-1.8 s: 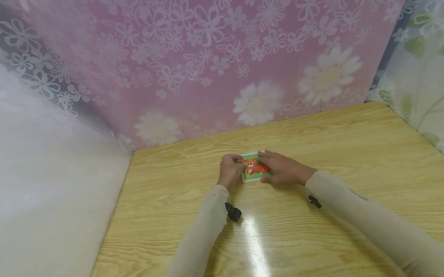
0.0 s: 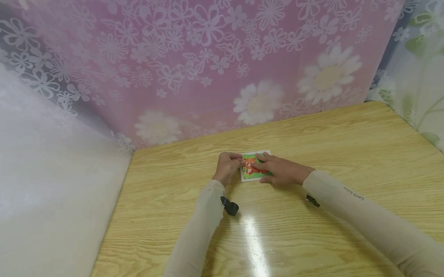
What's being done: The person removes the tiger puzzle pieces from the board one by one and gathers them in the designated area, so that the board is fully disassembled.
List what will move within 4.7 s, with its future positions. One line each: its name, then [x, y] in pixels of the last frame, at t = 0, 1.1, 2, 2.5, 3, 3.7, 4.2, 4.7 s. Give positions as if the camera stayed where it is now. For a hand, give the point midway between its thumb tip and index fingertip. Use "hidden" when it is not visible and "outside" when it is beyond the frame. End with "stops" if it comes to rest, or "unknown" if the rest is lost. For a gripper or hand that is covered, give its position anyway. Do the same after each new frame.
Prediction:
green and orange tiger ear corner puzzle piece: [247, 160] [247, 160] [247, 160] [247, 159] [246, 158] [225, 159] [213, 162] [210, 165]
left hand: [248, 160] [249, 160] [249, 160] [249, 160] [248, 157] [227, 157] [215, 161] [213, 164]

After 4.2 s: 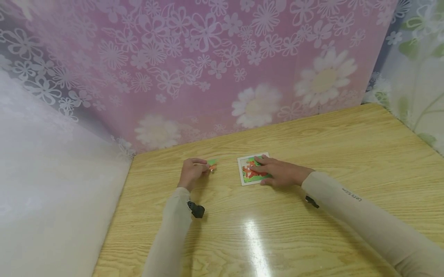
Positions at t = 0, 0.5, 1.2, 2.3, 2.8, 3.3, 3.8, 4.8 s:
left hand: [214, 164] [212, 167] [213, 169] [237, 166] [248, 168] stops

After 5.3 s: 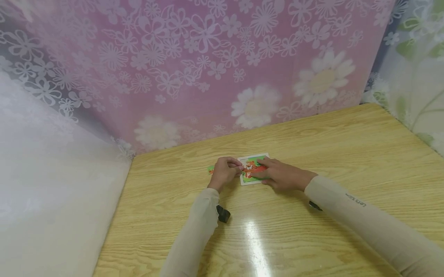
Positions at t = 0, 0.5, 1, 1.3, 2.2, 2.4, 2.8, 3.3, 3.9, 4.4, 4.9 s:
orange and white tiger face puzzle piece: [248, 168] [244, 167] [228, 167] [220, 169] [211, 179] stops
left hand: [248, 167] [244, 166] [228, 166] [221, 168] [213, 177] [213, 177] [214, 178] [215, 178] [233, 174] [251, 177] [251, 178]

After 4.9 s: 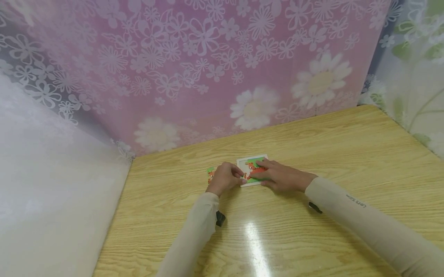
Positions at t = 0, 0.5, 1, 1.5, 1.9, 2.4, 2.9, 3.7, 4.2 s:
tiger paw and grass corner puzzle piece: [247, 178] [247, 178] [247, 178] [247, 178] [246, 178] [243, 177] [229, 177] [211, 187] [210, 192]
left hand: [250, 179] [249, 179] [249, 179] [250, 179] [248, 176] [245, 174] [231, 175] [212, 184] [213, 189]

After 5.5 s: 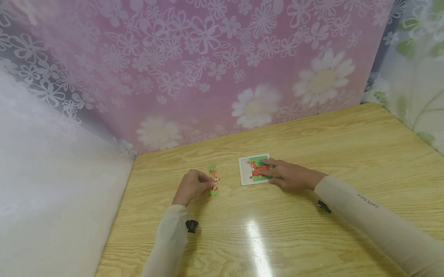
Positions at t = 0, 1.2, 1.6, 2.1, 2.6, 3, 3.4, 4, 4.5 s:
mostly green edge puzzle piece: [254, 161] [254, 161] [254, 161] [254, 161] [255, 161] [254, 160] [247, 159] [229, 163] [226, 166]
left hand: [218, 184] [252, 163] [254, 163] [254, 163] [253, 162] [253, 161] [245, 159] [228, 162] [224, 166]

